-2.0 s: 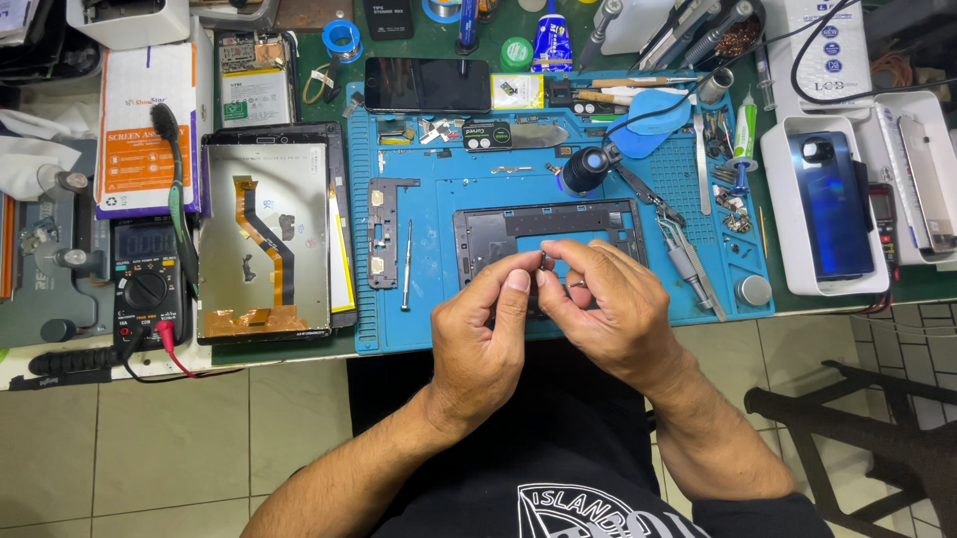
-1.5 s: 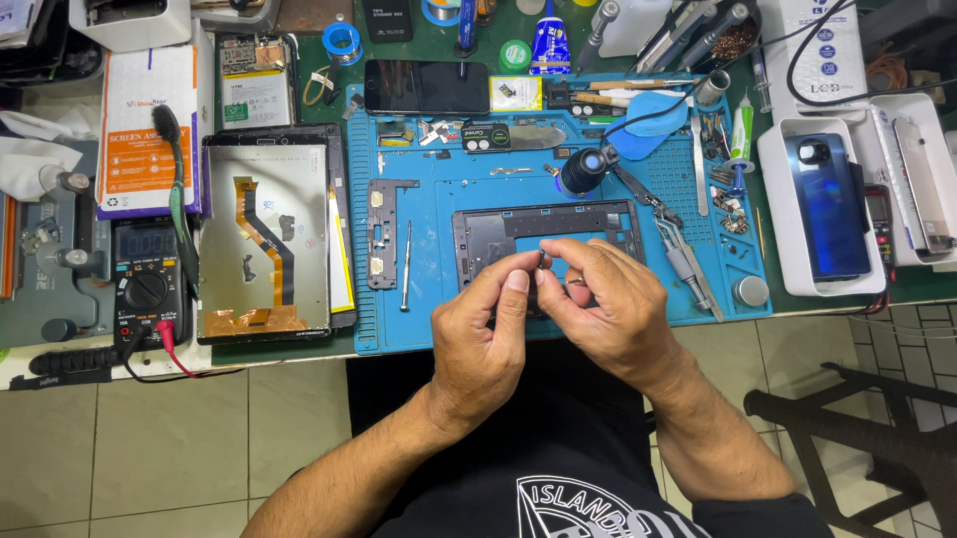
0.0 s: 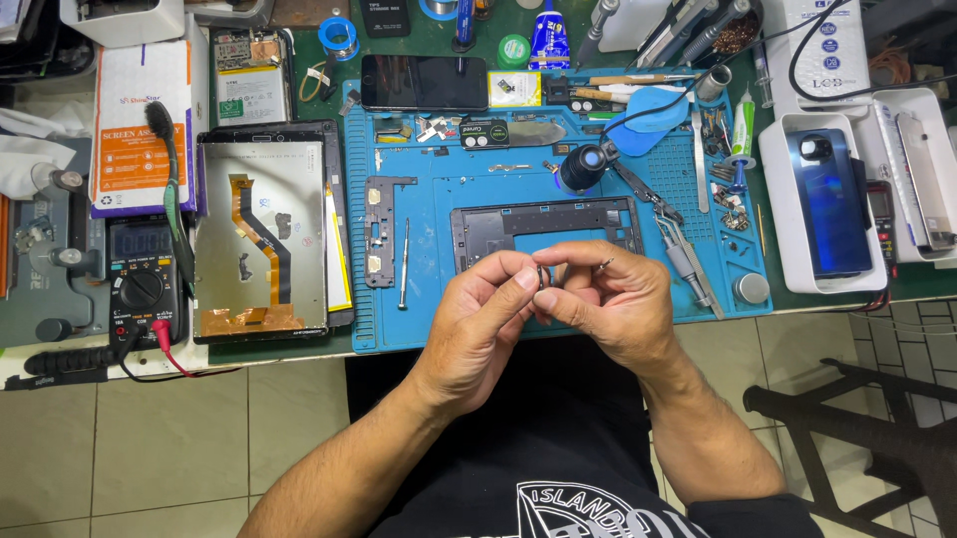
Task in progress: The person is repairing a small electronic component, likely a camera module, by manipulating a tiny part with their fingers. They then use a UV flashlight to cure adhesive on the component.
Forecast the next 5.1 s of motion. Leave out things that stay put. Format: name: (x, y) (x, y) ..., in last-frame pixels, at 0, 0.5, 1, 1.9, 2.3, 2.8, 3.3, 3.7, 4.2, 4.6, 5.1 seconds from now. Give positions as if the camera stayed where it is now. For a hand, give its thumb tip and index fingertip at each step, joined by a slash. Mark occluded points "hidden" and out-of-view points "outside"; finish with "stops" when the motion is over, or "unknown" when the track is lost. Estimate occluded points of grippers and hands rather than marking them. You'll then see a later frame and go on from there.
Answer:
tiny dark electronic component: (544, 275) (543, 270) (536, 262) (534, 259) (534, 259) (532, 259) stops
thin metal precision screwdriver: hidden (597, 245) (584, 244) (582, 245) (583, 245) (582, 244) (578, 243) stops
left hand: (529, 270)/(541, 273) (528, 263)/(535, 267) (523, 257)/(530, 261) (520, 257)/(529, 259) (522, 257)/(532, 259) (518, 256)/(527, 258) stops
right hand: (537, 299)/(544, 255) (550, 273)/(547, 254) (537, 269)/(541, 250) (533, 264)/(538, 249) stops

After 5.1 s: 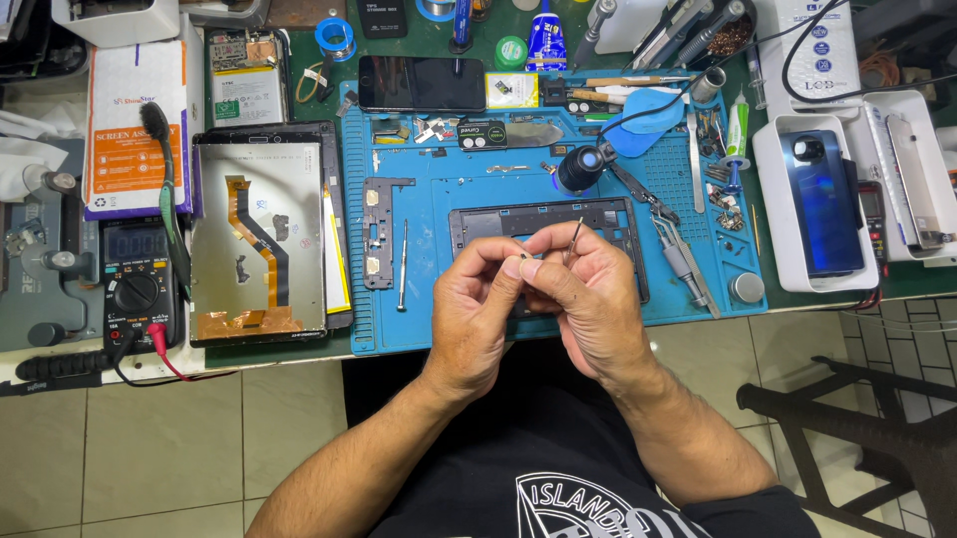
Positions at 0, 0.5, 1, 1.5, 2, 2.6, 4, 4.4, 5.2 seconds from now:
tiny dark electronic component: (526, 254) (525, 255) (519, 253) (517, 258) (534, 277) (534, 276) (539, 259) stops
thin metal precision screwdriver: (573, 241) (570, 241) (571, 239) (576, 245) (597, 255) (594, 248) (566, 277) (563, 274) (554, 271)
left hand: (512, 255)/(521, 257) (513, 255)/(520, 257) (508, 251)/(520, 255) (509, 258)/(521, 259) (523, 273)/(533, 276) (525, 270)/(532, 274) (529, 255)/(539, 263) stops
right hand: (525, 265)/(530, 248) (521, 264)/(529, 248) (526, 264)/(527, 246) (538, 277)/(530, 255) (542, 272)/(545, 260) (540, 274)/(543, 260) (569, 282)/(557, 273) (569, 275)/(555, 270) (558, 271)/(548, 264)

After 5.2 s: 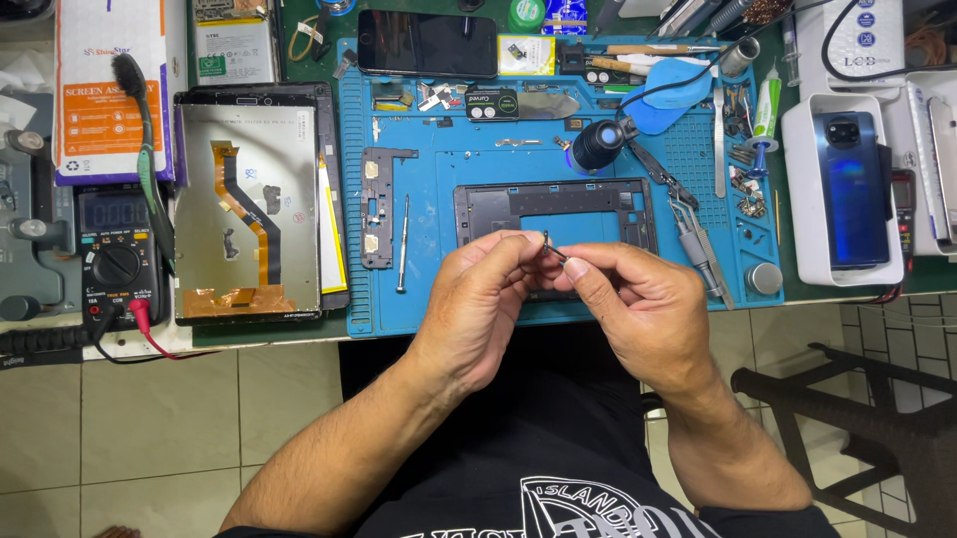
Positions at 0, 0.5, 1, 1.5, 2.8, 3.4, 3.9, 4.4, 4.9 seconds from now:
thin metal precision screwdriver: (565, 259) (565, 257) (565, 257) (563, 258) (561, 259) (561, 257) (562, 259) (571, 253) (788, 238)
right hand: (570, 259)/(560, 251) (569, 258)/(559, 251) (567, 258)/(557, 251) (565, 260)/(556, 250) (563, 259)/(554, 247) (563, 259)/(553, 247) (563, 259)/(552, 246) (576, 256)/(565, 245) (791, 233)/(795, 229)

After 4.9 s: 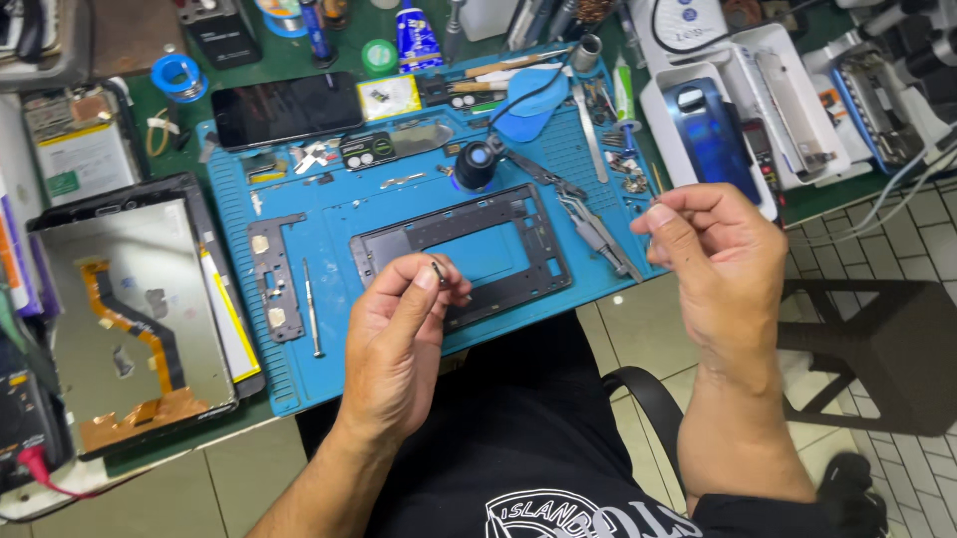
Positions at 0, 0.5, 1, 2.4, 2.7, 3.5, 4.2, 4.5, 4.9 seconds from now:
tiny dark electronic component: (440, 273) (477, 269) (485, 261) (420, 269) (420, 269) (429, 270) (514, 272) (524, 269) (503, 266)
thin metal precision screwdriver: (648, 214) (648, 211) (642, 208) (623, 229) (623, 229) (623, 229) (644, 214) (647, 206) (535, 250)
left hand: (429, 273)/(445, 275) (467, 269)/(481, 277) (474, 262)/(490, 263) (405, 269)/(425, 268) (406, 268)/(425, 269) (420, 272)/(435, 269) (504, 269)/(517, 276) (516, 266)/(526, 271) (495, 266)/(513, 272)
right hand: (653, 207)/(657, 201) (651, 217)/(650, 207) (650, 214)/(649, 200) (437, 281)/(437, 285) (433, 276)/(432, 277) (457, 269)/(456, 266) (652, 212)/(651, 211) (653, 209)/(656, 206) (545, 259)/(539, 249)

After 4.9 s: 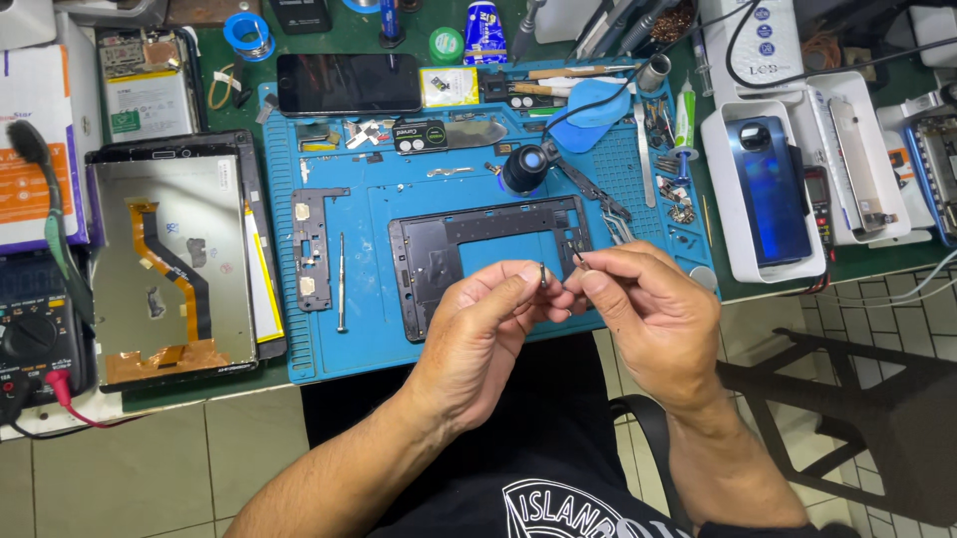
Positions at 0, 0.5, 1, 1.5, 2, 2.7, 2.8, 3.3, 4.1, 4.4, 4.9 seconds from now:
tiny dark electronic component: (543, 273) (520, 272) (518, 272) (516, 273) (515, 273) (514, 273) (514, 273) (512, 273) (509, 275) (515, 277) (524, 276)
thin metal precision screwdriver: (582, 263) (536, 268) (533, 273) (535, 272) (533, 273) (532, 275) (532, 275) (530, 275) (532, 273) (543, 269) (594, 262)
left hand: (535, 272)/(552, 281) (516, 268)/(535, 274) (514, 267)/(532, 273) (513, 267)/(531, 273) (511, 268)/(529, 272) (511, 268)/(527, 273) (511, 268)/(527, 274) (509, 270)/(527, 273) (505, 270)/(523, 274) (509, 270)/(526, 274) (517, 268)/(529, 272)
right hand: (586, 273)/(582, 262) (550, 274)/(548, 264) (544, 279)/(544, 269) (545, 280)/(544, 270) (543, 281)/(542, 270) (541, 281)/(542, 273) (541, 280)/(543, 273) (540, 281)/(542, 270) (542, 278)/(542, 270) (554, 274)/(549, 271) (611, 256)/(596, 255)

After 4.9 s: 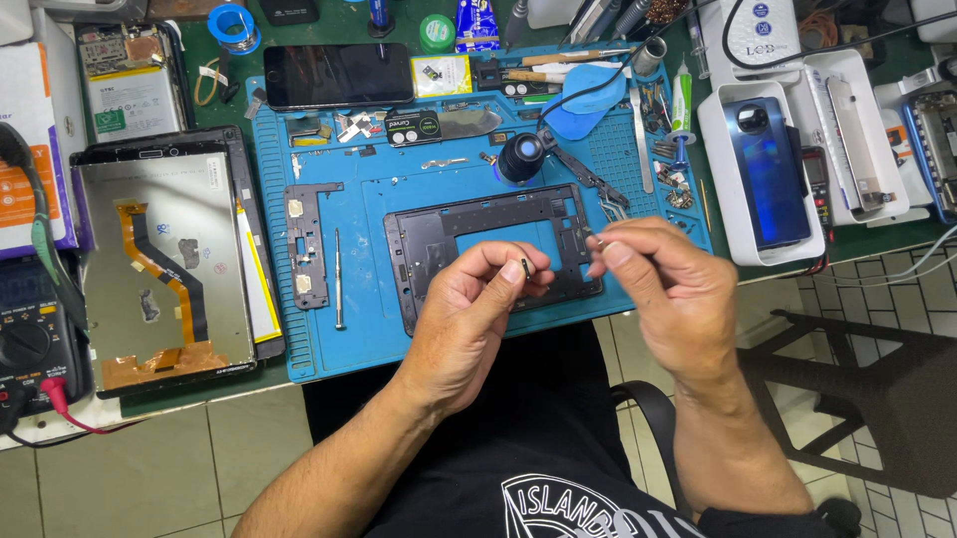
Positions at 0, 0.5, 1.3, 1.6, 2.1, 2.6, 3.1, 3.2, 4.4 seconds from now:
tiny dark electronic component: (525, 267) (545, 265) (527, 267) (501, 271) (451, 275) (440, 273) (460, 277) (463, 279) (504, 278)
thin metal precision screwdriver: (595, 251) (686, 226) (692, 238) stops
left hand: (518, 260)/(529, 263) (540, 264)/(554, 267) (516, 263)/(531, 267) (489, 263)/(500, 271) (440, 272)/(467, 273) (432, 270)/(456, 267) (452, 272)/(474, 272) (453, 273)/(476, 274) (481, 277)/(494, 285)
right hand: (612, 244)/(597, 244) (703, 226)/(691, 221) (660, 237)/(656, 228) (557, 271)/(552, 259) (454, 289)/(458, 241) (439, 290)/(443, 242) (455, 294)/(457, 254) (459, 295)/(459, 258) (499, 285)/(506, 262)

